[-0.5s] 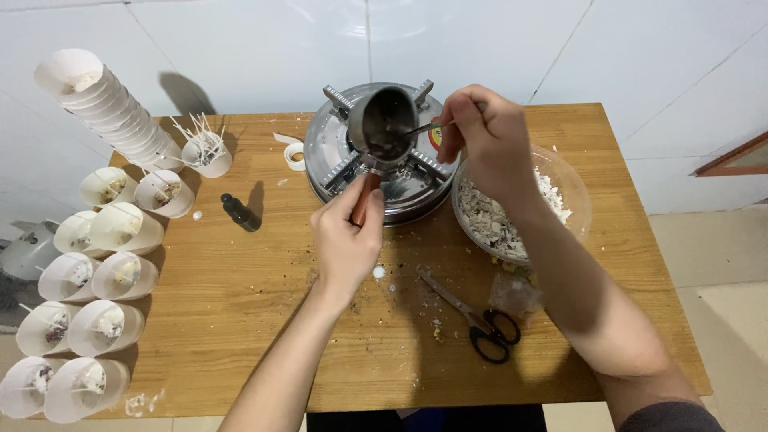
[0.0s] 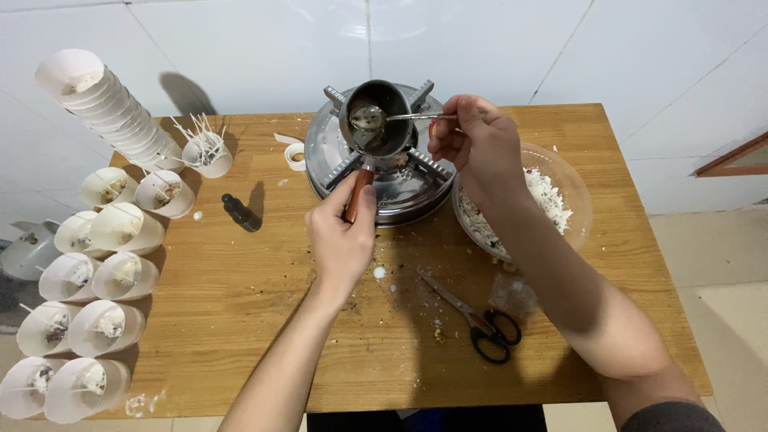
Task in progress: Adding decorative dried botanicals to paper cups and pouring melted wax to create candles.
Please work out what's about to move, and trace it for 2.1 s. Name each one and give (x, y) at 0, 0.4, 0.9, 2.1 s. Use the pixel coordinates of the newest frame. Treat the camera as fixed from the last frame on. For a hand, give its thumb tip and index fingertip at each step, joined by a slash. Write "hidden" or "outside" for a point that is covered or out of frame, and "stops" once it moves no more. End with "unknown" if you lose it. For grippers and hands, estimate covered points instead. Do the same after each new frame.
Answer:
metal spoon: (406, 116) (425, 107) (418, 134) (417, 130)
right hand: (467, 99)/(447, 110) (478, 87)/(454, 104) (457, 107)/(444, 125) (455, 102)/(442, 125)

